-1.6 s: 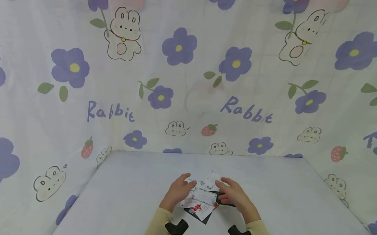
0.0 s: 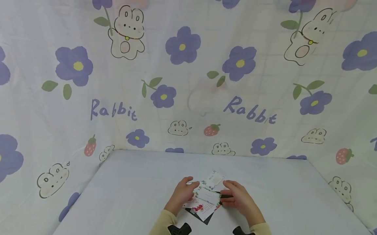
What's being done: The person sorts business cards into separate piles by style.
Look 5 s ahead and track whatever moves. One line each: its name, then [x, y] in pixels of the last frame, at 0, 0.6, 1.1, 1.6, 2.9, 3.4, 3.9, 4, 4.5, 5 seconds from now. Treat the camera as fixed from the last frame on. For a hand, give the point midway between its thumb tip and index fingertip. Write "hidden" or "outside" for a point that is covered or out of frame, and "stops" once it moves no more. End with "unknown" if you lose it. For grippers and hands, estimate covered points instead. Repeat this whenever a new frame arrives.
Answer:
white card with green leafy border: [208, 196] [206, 194] [202, 191] [173, 207] [162, 214] [162, 215] [165, 214] stops
left hand: [198, 174] [198, 174] [192, 173] [165, 186] [158, 194] [158, 194] [163, 176] [166, 174] [175, 170] [173, 169]
right hand: [224, 176] [226, 176] [224, 173] [197, 181] [189, 186] [189, 187] [201, 179] [207, 176] [238, 167] [245, 167]

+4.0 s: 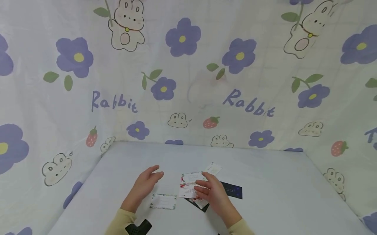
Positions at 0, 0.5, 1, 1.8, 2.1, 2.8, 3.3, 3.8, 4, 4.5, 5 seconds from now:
left hand: [166, 165] [175, 162] stops
right hand: [205, 168] [236, 159] [242, 159] [242, 159] [241, 160] [233, 162] [216, 160] [210, 161] stops

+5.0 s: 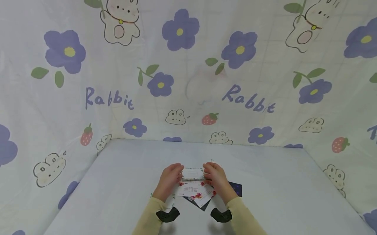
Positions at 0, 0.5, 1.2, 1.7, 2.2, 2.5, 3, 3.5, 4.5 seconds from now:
white card with green leafy border: [193, 174] [188, 172] [177, 178] [176, 179] [171, 185] [165, 191] [160, 197] stops
left hand: [185, 160] [179, 160] [166, 164] [166, 164] [161, 167] [158, 170] [157, 175] [156, 176] [154, 170]
right hand: [207, 159] [208, 159] [198, 163] [199, 164] [193, 169] [187, 175] [181, 180] [182, 180] [189, 173]

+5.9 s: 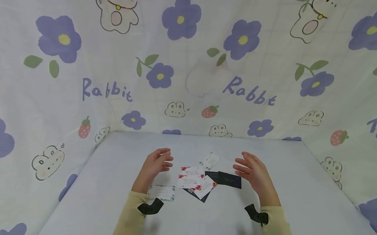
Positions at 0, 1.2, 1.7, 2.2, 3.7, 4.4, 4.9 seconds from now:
left hand: [175, 148] [179, 150] [185, 154] [197, 157] [202, 153] [203, 153] [202, 150]
right hand: [242, 150] [237, 151] [234, 150] [222, 143] [221, 143] [225, 148] [228, 147]

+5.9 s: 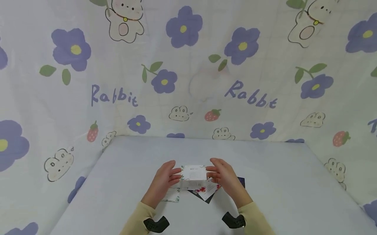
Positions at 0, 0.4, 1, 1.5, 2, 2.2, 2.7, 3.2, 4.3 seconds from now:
white card with small leaf sprigs: [194, 172] [183, 176] [179, 177] [177, 179] [172, 184] [170, 187] [166, 192] [166, 192] [169, 194]
left hand: [179, 158] [169, 160] [167, 161] [165, 161] [162, 164] [162, 167] [160, 170] [161, 171] [161, 167]
right hand: [212, 156] [201, 159] [198, 160] [196, 161] [191, 166] [188, 169] [184, 174] [183, 175] [191, 168]

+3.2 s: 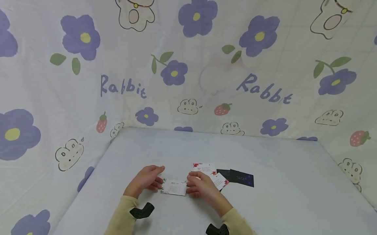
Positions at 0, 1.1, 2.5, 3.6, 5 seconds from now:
left hand: [168, 165] [169, 161] [193, 150] [194, 150] [200, 159]
right hand: [191, 170] [200, 164] [252, 153] [246, 155] [212, 172]

